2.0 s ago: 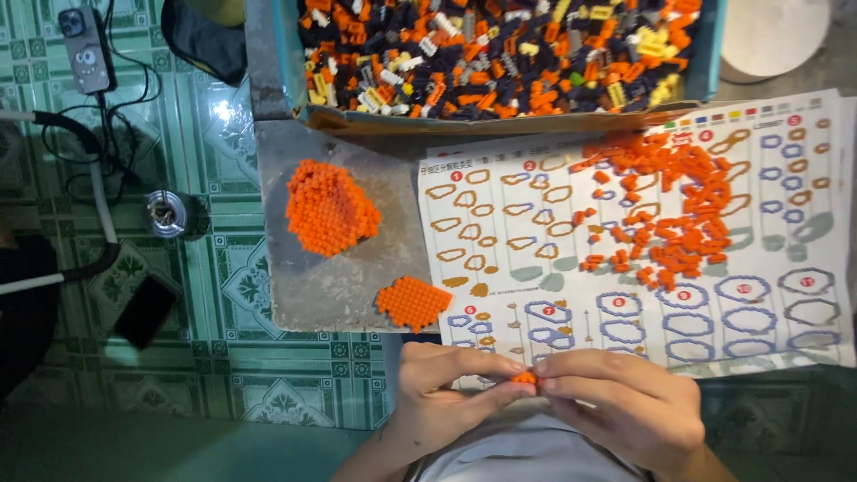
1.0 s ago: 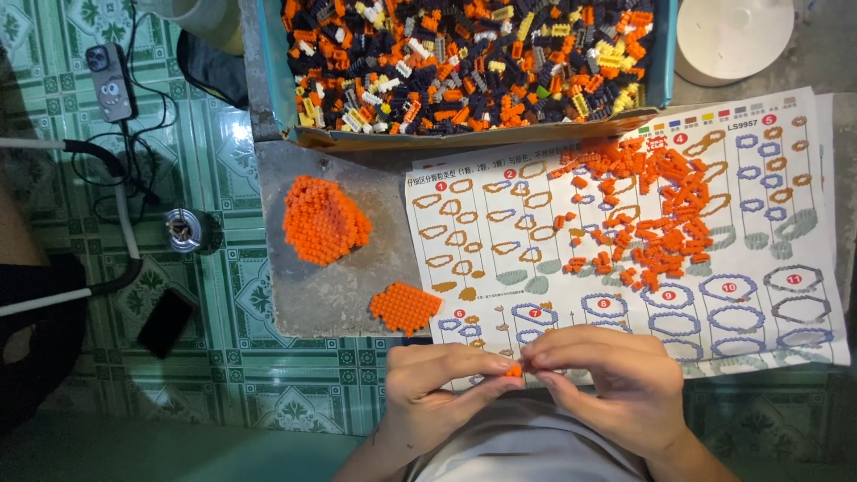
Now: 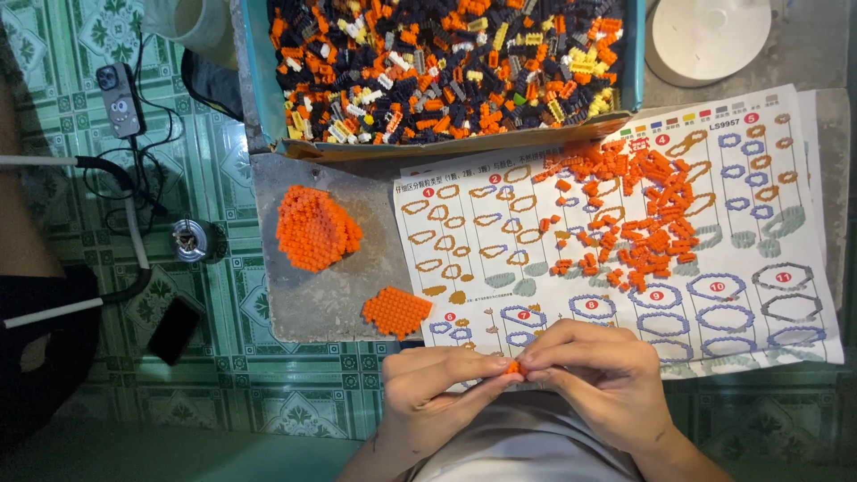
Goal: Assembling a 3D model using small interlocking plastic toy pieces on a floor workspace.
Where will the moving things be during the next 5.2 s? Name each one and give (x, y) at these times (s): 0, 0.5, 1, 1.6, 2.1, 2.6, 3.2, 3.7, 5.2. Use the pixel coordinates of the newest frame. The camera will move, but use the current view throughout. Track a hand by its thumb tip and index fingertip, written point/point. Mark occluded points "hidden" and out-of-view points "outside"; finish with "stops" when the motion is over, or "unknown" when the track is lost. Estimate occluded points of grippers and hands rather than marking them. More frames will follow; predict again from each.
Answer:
flat orange brick panel: (396, 312) (396, 312) (396, 312) (396, 312) (396, 312) (396, 312) (396, 312) (396, 312) (495, 334)
small orange brick strip: (513, 367) (513, 367) (492, 352) (474, 392) (479, 382) (488, 392) (488, 388) (499, 379) (538, 333)
left hand: (512, 383)/(503, 365) (512, 382)/(505, 366) (487, 369)/(485, 353) (486, 410)/(494, 398) (497, 399)/(488, 377) (503, 402)/(487, 382) (495, 392)/(486, 377) (499, 385)/(494, 369) (501, 351)/(508, 323)
right hand: (533, 378)/(526, 368) (530, 380)/(525, 368) (550, 236)/(541, 213) (554, 362)/(546, 350) (534, 392)/(527, 370) (519, 408)/(521, 394) (516, 405)/(515, 387) (526, 394)/(519, 379) (548, 355)/(532, 341)

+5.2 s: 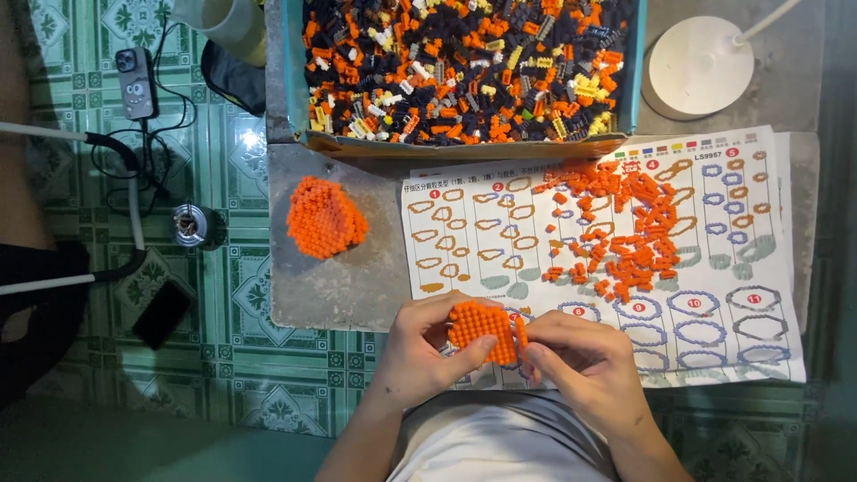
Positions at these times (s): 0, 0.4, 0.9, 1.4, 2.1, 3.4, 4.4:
flat orange brick panel: (481, 331) (484, 331) (485, 330) (486, 328) (482, 328) (472, 322) (425, 377)
small orange brick strip: (521, 333) (518, 335) (517, 333) (517, 331) (513, 331) (503, 343) hidden
left hand: (485, 347)/(493, 321) (486, 348)/(494, 320) (487, 345)/(495, 313) (487, 343)/(495, 310) (495, 350)/(491, 309) (501, 336)/(492, 313) (461, 389)/(446, 369)
right hand: (529, 355)/(514, 341) (524, 354)/(513, 340) (524, 351)/(512, 339) (524, 352)/(513, 338) (519, 352)/(508, 338) (512, 352)/(503, 338) (462, 389)/(463, 373)

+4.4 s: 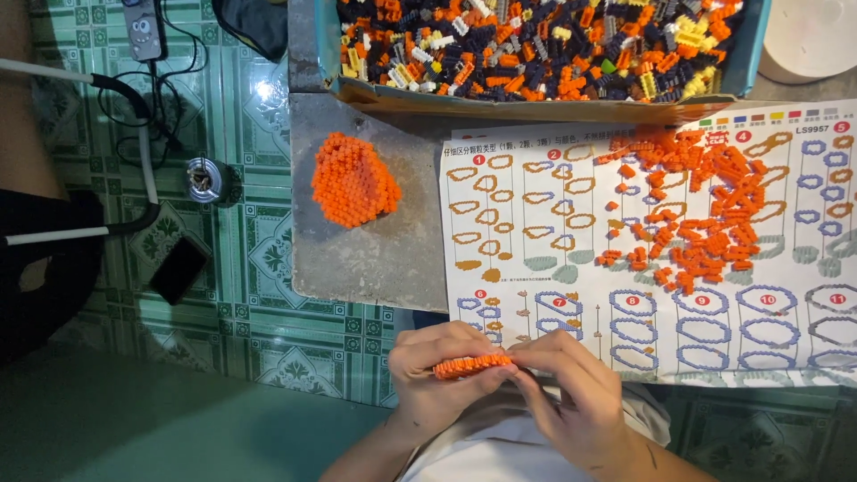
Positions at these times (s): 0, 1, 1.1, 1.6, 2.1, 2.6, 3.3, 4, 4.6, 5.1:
flat orange brick panel: (471, 364) (476, 362) (478, 362) (480, 373) (485, 364) (489, 361) (480, 351) (479, 350) (478, 348) (476, 324)
left hand: (511, 379)/(495, 357) (514, 378)/(498, 360) (513, 379)/(499, 357) (520, 384)/(500, 365) (518, 379)/(502, 354) (498, 371)/(491, 345) (455, 358)/(460, 318) (450, 384)/(460, 316) (447, 376)/(460, 315) (454, 349)/(459, 294)
right hand: (509, 378)/(513, 361) (522, 383)/(512, 367) (521, 376)/(514, 365) (522, 382)/(521, 374) (529, 378)/(523, 362) (532, 375)/(531, 357) (527, 370)/(514, 342) (532, 365)/(519, 344) (529, 376)/(531, 357) (559, 355)/(558, 344)

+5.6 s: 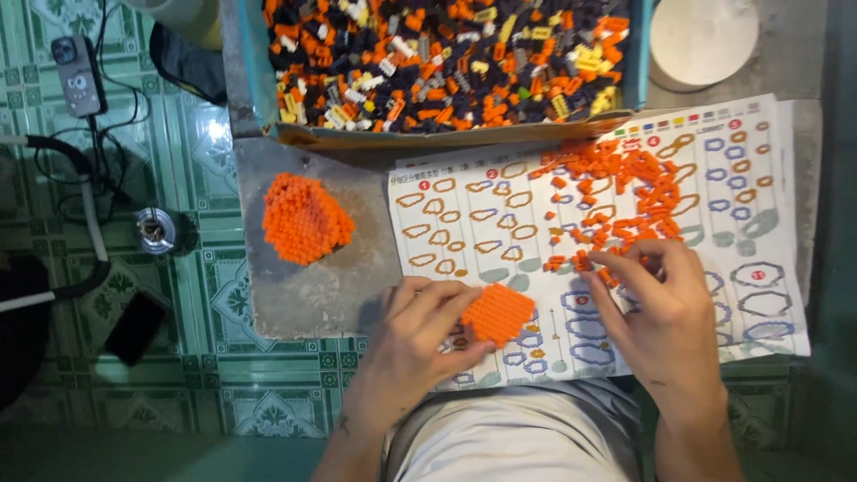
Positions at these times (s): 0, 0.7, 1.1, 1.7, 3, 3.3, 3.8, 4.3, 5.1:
flat orange brick panel: (498, 315) (523, 307) stops
small orange brick strip: hidden hidden hidden (491, 263) (551, 383) (547, 379) (537, 367) (496, 334) (517, 356)
left hand: (487, 353)/(480, 289) (549, 189)/(582, 165) (573, 180)/(563, 166) (496, 267)/(498, 258) (548, 398)/(545, 376) (545, 393)/(544, 371) (538, 381)/(539, 359) (502, 350)/(496, 333) (526, 372)/(521, 348)
right hand: (591, 281)/(596, 255) (671, 236)/(672, 212) (609, 172)/(605, 143) (599, 190)/(607, 181) (561, 395)/(571, 387) (561, 392)/(566, 384) (554, 383)/(555, 377) (578, 258)/(577, 234) (549, 383)/(560, 366)

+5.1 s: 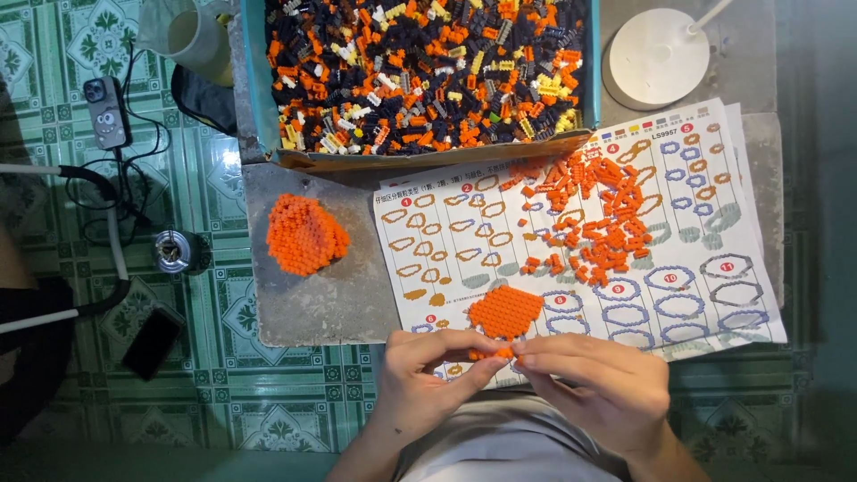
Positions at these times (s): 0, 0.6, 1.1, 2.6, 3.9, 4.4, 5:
flat orange brick panel: (505, 311) (505, 311) (505, 311) (464, 276) (373, 325) (376, 331) (372, 333)
small orange brick strip: (491, 353) (493, 348) (494, 346) (575, 301) (576, 314) (559, 317) (526, 325)
left hand: (499, 368)/(495, 346) (499, 362)/(493, 341) (501, 357)/(498, 339) (472, 300)/(470, 268) (385, 342)/(377, 311) (377, 341)/(380, 319) (385, 350)/(379, 320)
right hand: (522, 379)/(529, 362) (518, 369)/(524, 354) (525, 362)/(523, 351) (591, 324)/(590, 298) (574, 333)/(575, 301) (559, 335)/(561, 310) (529, 346)/(524, 325)

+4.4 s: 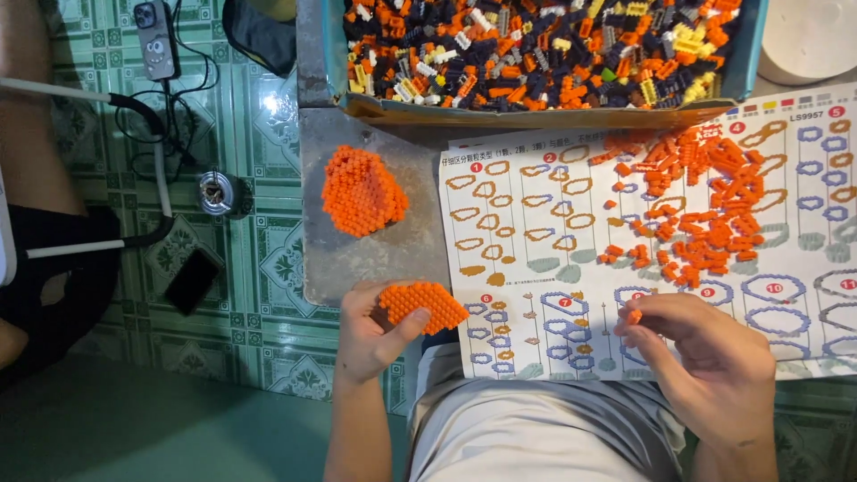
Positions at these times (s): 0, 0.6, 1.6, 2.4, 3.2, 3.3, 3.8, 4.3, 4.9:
flat orange brick panel: (422, 305) (418, 308) (475, 319) (475, 320) (467, 323) (467, 324) (458, 340) (456, 357) (455, 357)
small orange brick strip: (633, 316) (596, 322) (514, 314) (511, 314) hidden hidden hidden hidden hidden
left hand: (422, 317)/(427, 293) (430, 327)/(427, 295) (483, 337)/(489, 304) (486, 335)/(491, 307) (505, 328)/(496, 308) (502, 327)/(495, 310) (491, 351)/(479, 329) (494, 366)/(480, 346) (492, 369)/(478, 349)
right hand: (630, 336)/(638, 309) (596, 345)/(595, 321) (528, 338)/(517, 315) (521, 337)/(514, 318) (514, 340)/(510, 313) (514, 339)/(509, 314) (502, 358)/(501, 342) (503, 365)/(503, 361) (506, 375)/(499, 363)

